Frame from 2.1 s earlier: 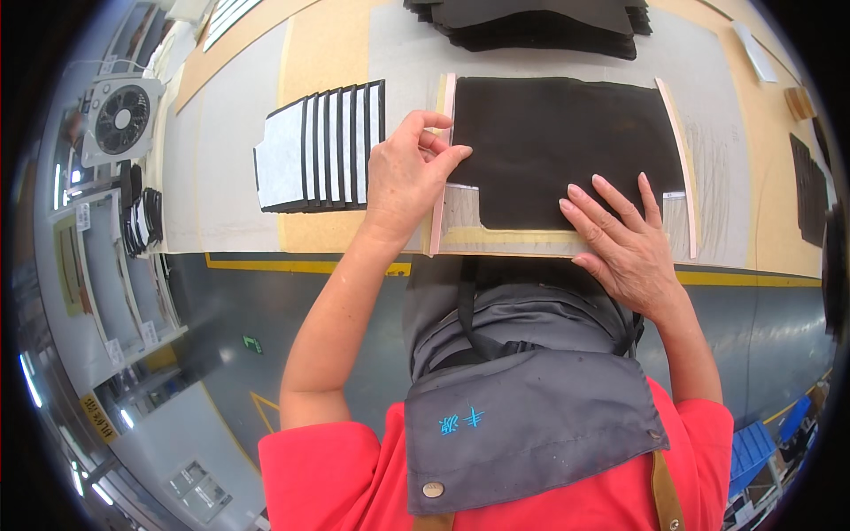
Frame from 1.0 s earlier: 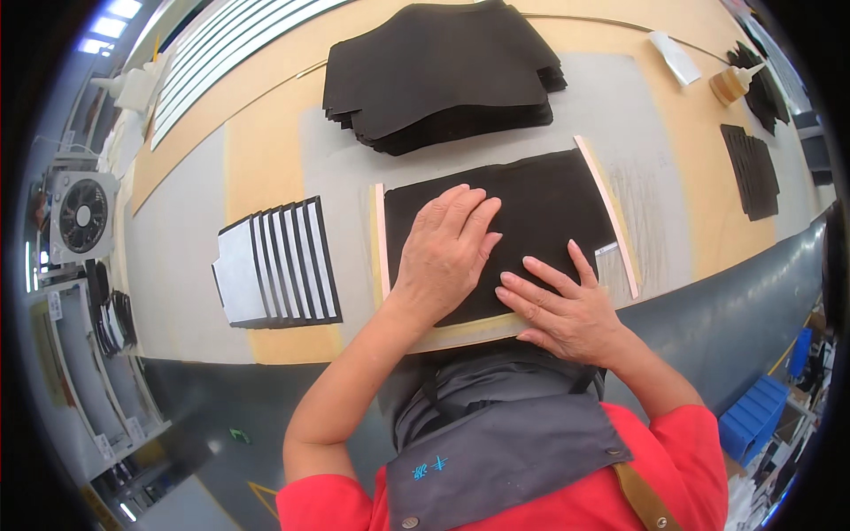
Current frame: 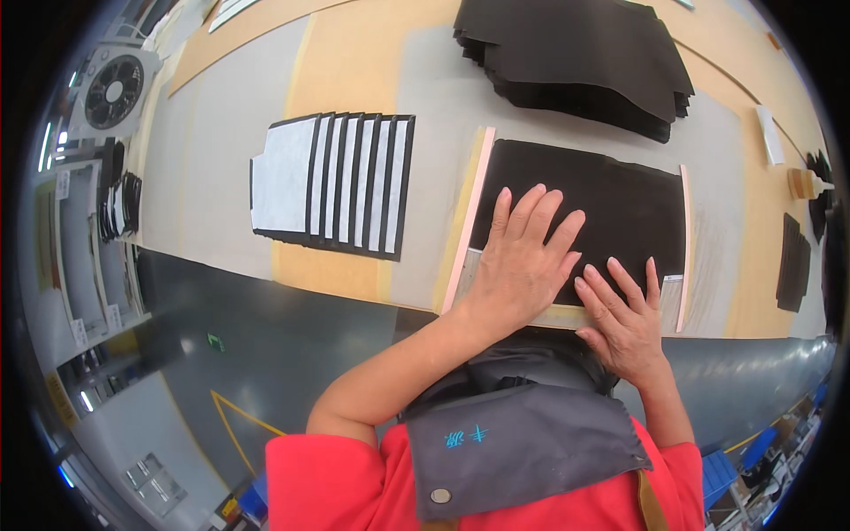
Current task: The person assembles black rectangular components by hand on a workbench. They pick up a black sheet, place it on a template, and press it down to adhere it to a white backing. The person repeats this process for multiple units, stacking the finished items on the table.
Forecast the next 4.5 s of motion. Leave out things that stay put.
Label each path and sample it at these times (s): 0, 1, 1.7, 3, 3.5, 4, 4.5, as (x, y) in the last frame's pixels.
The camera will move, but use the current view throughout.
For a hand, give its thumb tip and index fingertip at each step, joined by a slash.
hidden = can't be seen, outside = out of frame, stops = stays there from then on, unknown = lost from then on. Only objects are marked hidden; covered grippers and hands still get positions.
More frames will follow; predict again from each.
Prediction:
left hand: (569, 257)/(578, 213) (576, 221)/(599, 185) (577, 209)/(597, 175) (546, 283)/(552, 223) (547, 309)/(576, 284) (547, 322)/(575, 288) (555, 329)/(579, 288)
right hand: (576, 330)/(577, 282) (564, 336)/(564, 288) (582, 322)/(576, 288) (596, 293)/(590, 251) (616, 269)/(603, 239) (583, 250)/(575, 205) (594, 226)/(591, 172)

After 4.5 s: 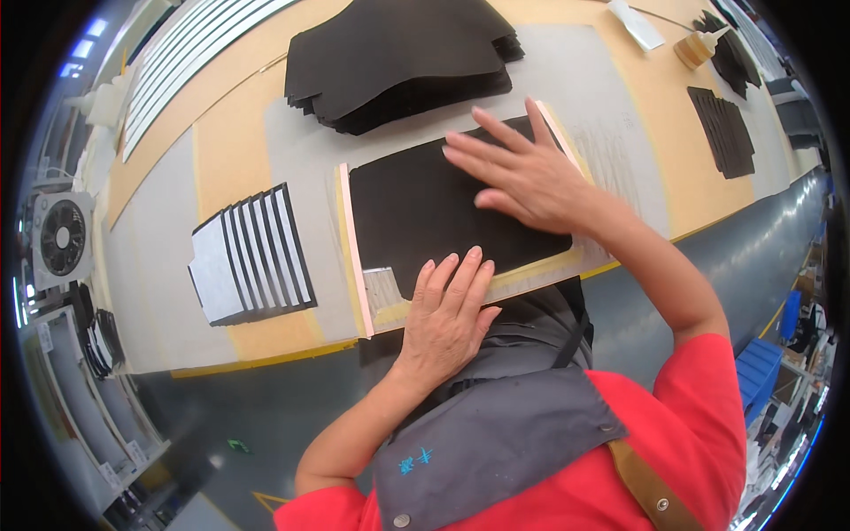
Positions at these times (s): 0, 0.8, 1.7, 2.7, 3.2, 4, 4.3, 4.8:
joined black panel with white backing: (454, 206) (454, 215) (467, 190) (455, 242) (455, 240) (453, 248) (436, 147) (407, 44)
left hand: (490, 310)/(488, 264) (491, 317)/(490, 270) (497, 299)/(488, 251) (367, 291)/(386, 280) (363, 302)/(390, 282) (366, 307)/(386, 290) (295, 192)/(292, 169) (291, 78)/(266, 60)
right hand: (475, 202)/(452, 157) (457, 171)/(442, 130) (534, 131)/(532, 121) (570, 255)/(567, 258) (572, 261)/(554, 254) (580, 252)/(555, 244) (589, 112)/(583, 104) (521, 11)/outside

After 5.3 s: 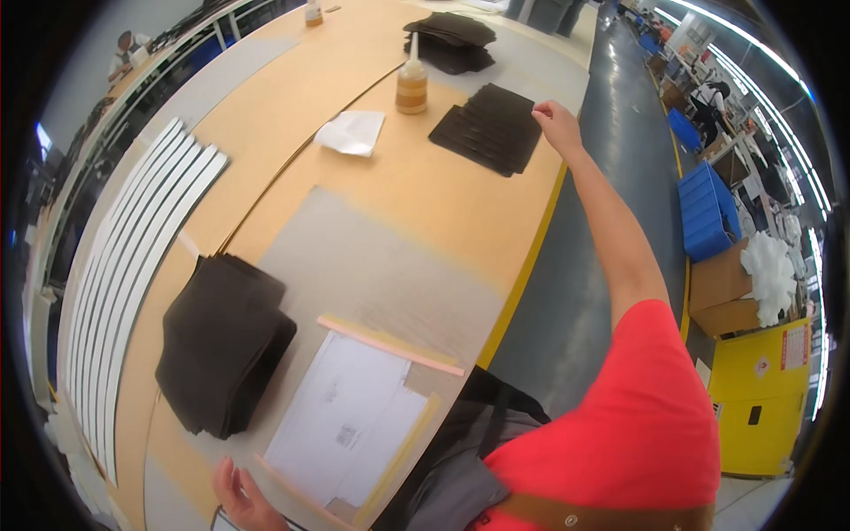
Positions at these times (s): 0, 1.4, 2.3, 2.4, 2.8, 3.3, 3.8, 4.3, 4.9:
black notched sheet: (502, 122) (378, 284) (364, 391) stops
left hand: (236, 474)/(222, 461) (323, 477)/(310, 466) (364, 368)/(351, 345) (364, 368)/(350, 346) (362, 371)/(351, 348) (368, 369)/(356, 344) stops
right hand: (531, 113)/(534, 110) (434, 225)/(426, 207) (403, 363)/(383, 335) (420, 380)/(396, 360) (424, 395)/(401, 368) (434, 413)/(414, 392) (432, 387)/(410, 369) (430, 376)/(410, 367) (432, 373)/(409, 365)

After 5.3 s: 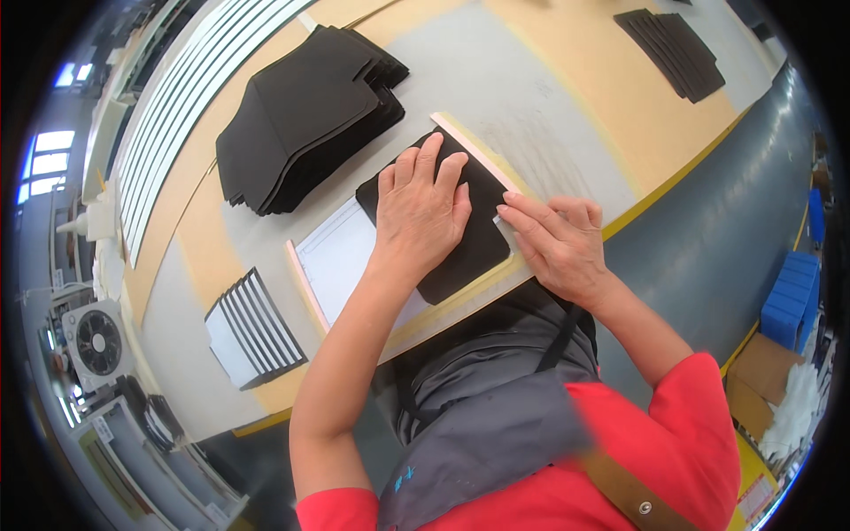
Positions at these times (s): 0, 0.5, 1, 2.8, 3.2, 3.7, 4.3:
black notched sheet: (438, 216) (437, 212) (436, 216) (435, 214) (439, 213) (439, 199) (439, 199)
black notched sheet with white backing: (231, 348) (231, 348) (231, 348) (231, 348) (231, 348) (222, 363) (181, 353)
left hand: (458, 190)/(460, 155) (453, 185)/(457, 153) (444, 196)/(470, 168) (444, 198)/(472, 169) (454, 188)/(466, 159) (229, 306)/(209, 296) (184, 396)/(186, 386)
right hand: (522, 232)/(507, 211) (518, 233)/(505, 209) (513, 240)/(505, 215) (507, 244)/(499, 211) (511, 236)/(501, 201) (546, 213)/(530, 177) (518, 221)/(492, 196)

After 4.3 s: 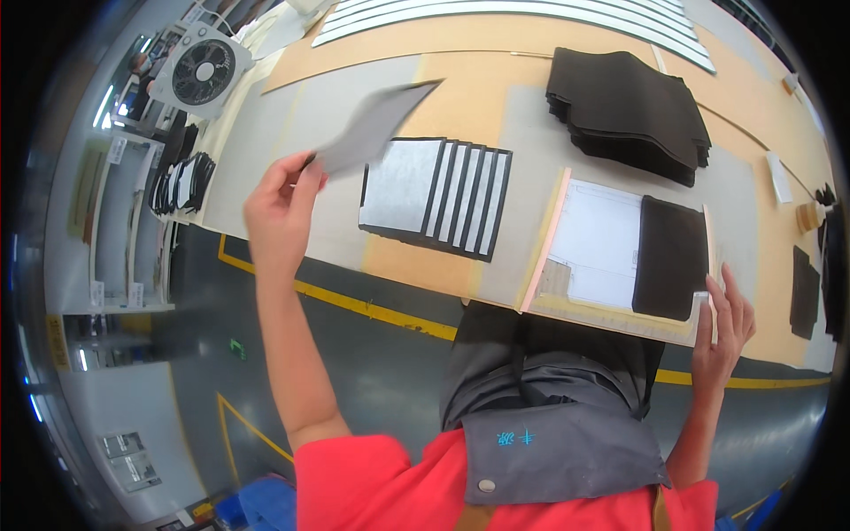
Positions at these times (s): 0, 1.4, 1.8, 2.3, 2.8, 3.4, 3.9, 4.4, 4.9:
black notched sheet: (671, 256) (671, 256) (656, 255) (653, 256) (655, 256) stops
black notched sheet with white backing: (369, 130) (636, 244) (569, 213) (600, 224) (607, 230) stops
left hand: (312, 168)/(317, 163) (595, 257)/(587, 216) (546, 225)/(535, 195) (580, 230)/(573, 211) (588, 235)/(583, 220) (587, 236)/(577, 219) (586, 235)/(578, 222) stops
right hand: (709, 306)/(711, 280) (658, 283)/(667, 259) (643, 333)/(651, 291) (641, 335)/(648, 293) (636, 337)/(646, 295) (637, 340)/(646, 294) (633, 341)/(645, 296) (633, 340)/(646, 293) (617, 353)/(630, 299)

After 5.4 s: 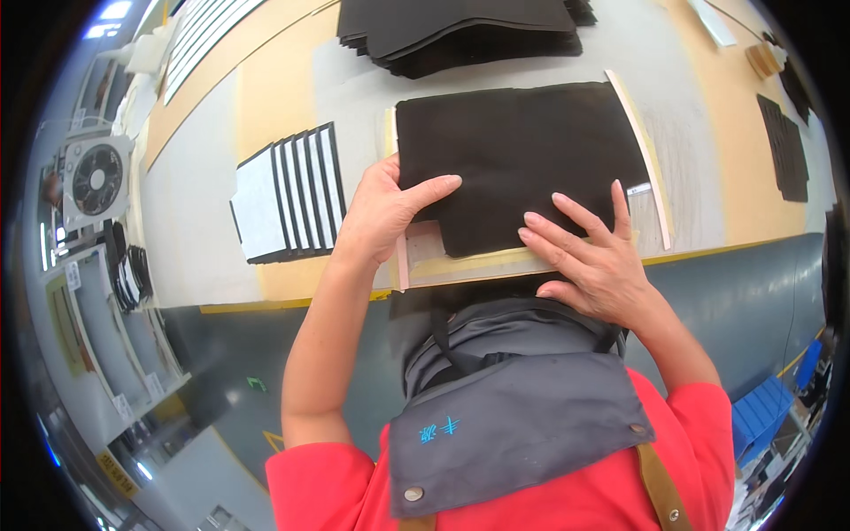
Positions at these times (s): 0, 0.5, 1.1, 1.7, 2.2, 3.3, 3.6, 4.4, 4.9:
left hand: (456, 180)/(446, 162) (426, 179)/(413, 156) (424, 178)/(407, 159) (420, 182)/(406, 155) (416, 181)/(402, 154) (423, 179)/(406, 154) (422, 179)/(405, 154) (423, 180)/(403, 152) (421, 180)/(400, 149)
right hand: (537, 292)/(527, 232) (542, 289)/(530, 231) (543, 291)/(530, 230) (544, 288)/(541, 217) (543, 286)/(537, 218) unknown

